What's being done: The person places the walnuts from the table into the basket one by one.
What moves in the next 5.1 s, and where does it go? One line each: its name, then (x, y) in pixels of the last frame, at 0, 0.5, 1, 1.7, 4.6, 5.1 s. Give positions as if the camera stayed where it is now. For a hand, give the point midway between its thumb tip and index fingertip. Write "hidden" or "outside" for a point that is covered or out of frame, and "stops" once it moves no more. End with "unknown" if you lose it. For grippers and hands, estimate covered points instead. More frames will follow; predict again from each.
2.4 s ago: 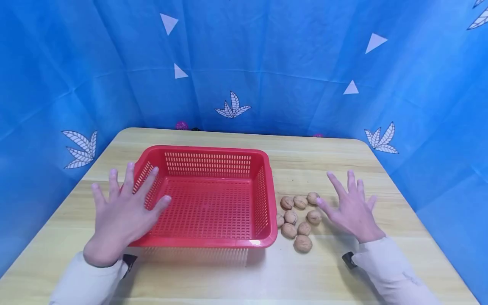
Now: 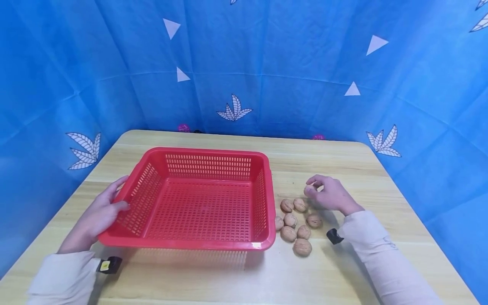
light brown walnut: (310, 191) (301, 180) (292, 171) (274, 165) (220, 202) (220, 202)
right hand: (304, 187) (296, 176) (285, 168) (267, 162) (220, 186) (223, 174)

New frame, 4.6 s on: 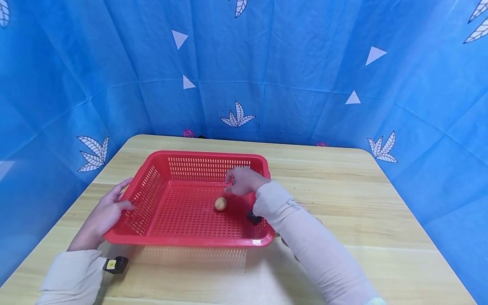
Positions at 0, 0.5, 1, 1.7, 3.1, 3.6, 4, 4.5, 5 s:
light brown walnut: (301, 209) (301, 209) (301, 209) (301, 209) (302, 207) (303, 197) (303, 191) (297, 179) (293, 174)
right hand: (222, 189) (226, 177) (253, 168) (291, 182) (296, 207) (298, 197) (297, 188) (292, 177) (288, 172)

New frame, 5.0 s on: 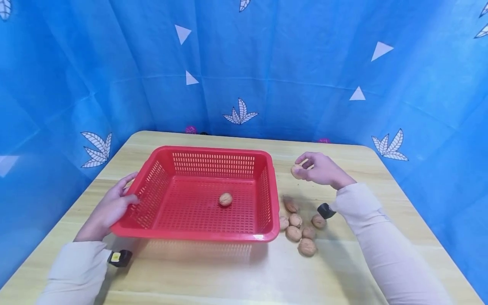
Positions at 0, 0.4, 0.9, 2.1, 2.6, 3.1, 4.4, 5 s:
light brown walnut: (297, 171) (289, 167) (281, 166) (254, 168) (245, 172) (240, 179) (236, 196) (236, 196)
right hand: (292, 169) (284, 165) (273, 162) (247, 166) (238, 170) (234, 180) (231, 180) (246, 171)

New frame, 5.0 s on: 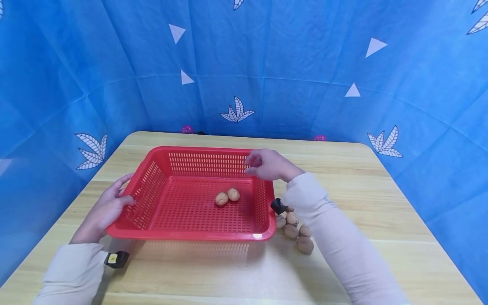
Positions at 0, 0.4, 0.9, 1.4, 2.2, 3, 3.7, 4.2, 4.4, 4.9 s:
brown walnut: (289, 204) (289, 204) (289, 204) (289, 204) (289, 202) (290, 180) (279, 169) (269, 165) (266, 166) (257, 168)
right hand: (243, 170) (264, 169) (283, 177) (286, 192) (283, 201) (283, 179) (272, 166) (263, 163) (260, 163) (250, 166)

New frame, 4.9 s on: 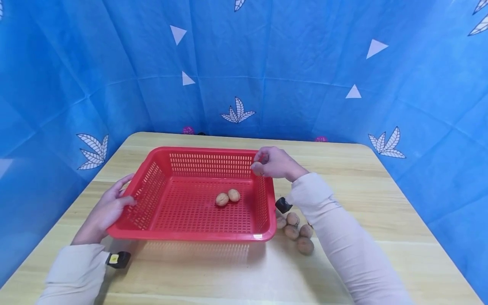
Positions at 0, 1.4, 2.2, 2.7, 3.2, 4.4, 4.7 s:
brown walnut: (257, 169) (240, 177) (241, 183) stops
right hand: (250, 167) (232, 177) (233, 174) (252, 168) (281, 175) (307, 217) (308, 221)

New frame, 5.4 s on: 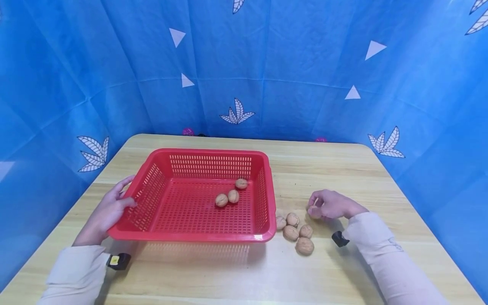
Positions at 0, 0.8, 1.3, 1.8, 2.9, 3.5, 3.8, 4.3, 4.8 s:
brown walnut: (315, 212) (311, 201) (304, 188) (293, 176) (258, 171) (242, 179) (236, 185) (234, 194) (228, 224)
right hand: (306, 212) (303, 199) (297, 187) (286, 175) (250, 171) (235, 180) (228, 186) (227, 194) (228, 187)

